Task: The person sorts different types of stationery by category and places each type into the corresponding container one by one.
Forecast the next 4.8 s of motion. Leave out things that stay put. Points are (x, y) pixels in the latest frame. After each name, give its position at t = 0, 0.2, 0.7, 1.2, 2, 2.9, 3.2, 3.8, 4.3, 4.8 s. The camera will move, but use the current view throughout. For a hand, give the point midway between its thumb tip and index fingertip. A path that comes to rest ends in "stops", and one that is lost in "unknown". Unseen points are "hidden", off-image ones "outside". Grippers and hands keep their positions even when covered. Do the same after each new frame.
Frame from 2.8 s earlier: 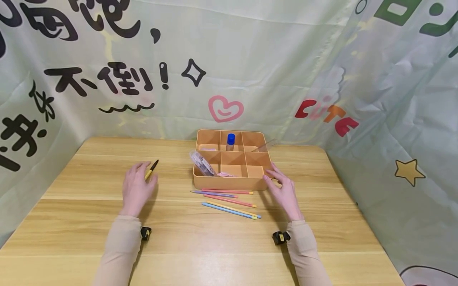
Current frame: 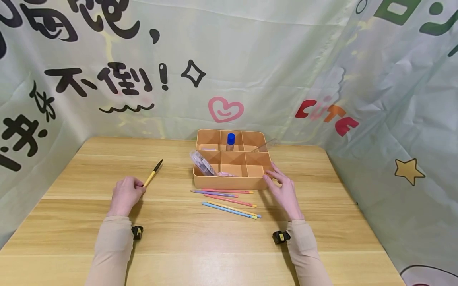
yellow and black pen: (150, 177) (148, 174) (145, 162) (143, 152) (148, 147) (183, 153) (192, 153) (207, 158) (213, 159) (219, 161)
left hand: (146, 189) (145, 186) (141, 176) (141, 168) (143, 159) (175, 158) (185, 158) (201, 160) (209, 161) (216, 162)

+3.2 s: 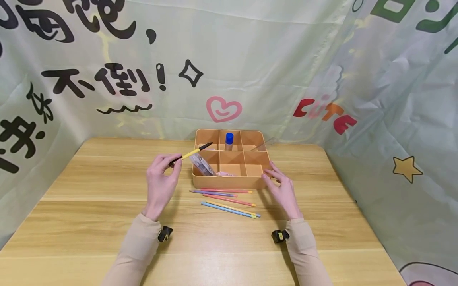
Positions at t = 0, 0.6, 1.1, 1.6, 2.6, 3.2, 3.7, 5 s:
yellow and black pen: (190, 153) (205, 158) (211, 159) (217, 161) (222, 165) (229, 170) stops
left hand: (183, 158) (199, 160) (207, 161) (215, 161) (220, 162) (218, 162) (190, 165) (194, 169)

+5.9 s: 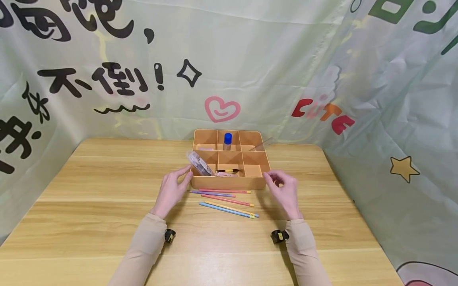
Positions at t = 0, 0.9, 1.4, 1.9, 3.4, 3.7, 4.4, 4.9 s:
red pencil with yellow cap: (228, 200) (228, 200) (227, 200) (229, 199) (228, 191) (228, 190) (244, 166) (258, 155)
right hand: (268, 176) (253, 208) (253, 208) (254, 205) (255, 192) (256, 191) (274, 174) (283, 167)

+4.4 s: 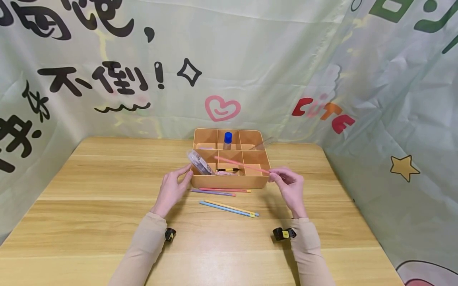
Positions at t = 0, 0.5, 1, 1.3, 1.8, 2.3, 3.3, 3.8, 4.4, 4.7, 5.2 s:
red pencil with yellow cap: (244, 165) (258, 154) (261, 155) (263, 157) (266, 164) (263, 168) (261, 171) stops
right hand: (274, 173) (284, 166) (287, 166) (288, 167) (289, 169) (285, 172) (279, 169) (278, 170) (259, 197) (251, 212) (248, 215)

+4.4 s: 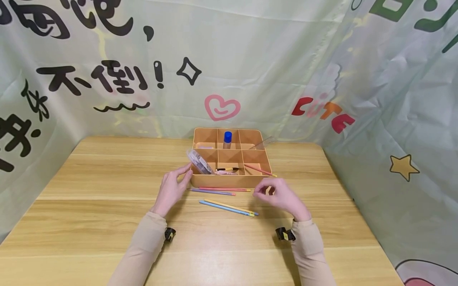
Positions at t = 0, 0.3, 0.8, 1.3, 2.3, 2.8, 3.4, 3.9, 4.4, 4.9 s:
blue pencil with yellow cap: (227, 208) (227, 208) (227, 208) (227, 208) (227, 208) (227, 208) (227, 210) (230, 206) (234, 204) (237, 195)
right hand: (258, 196) (251, 212) (247, 215) (248, 215) (249, 215) (250, 216) (252, 216) (253, 212) (255, 206) (257, 196)

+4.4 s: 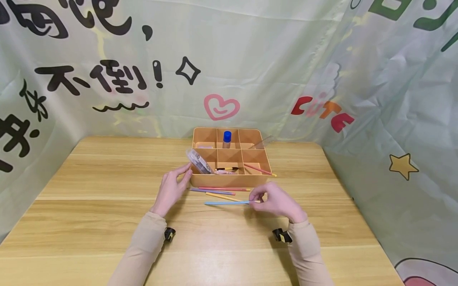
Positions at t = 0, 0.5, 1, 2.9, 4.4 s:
blue pencil with yellow cap: (233, 203) (237, 194) (245, 186) (267, 158) (261, 169)
right hand: (255, 206) (256, 196) (266, 186) (284, 164) (274, 173)

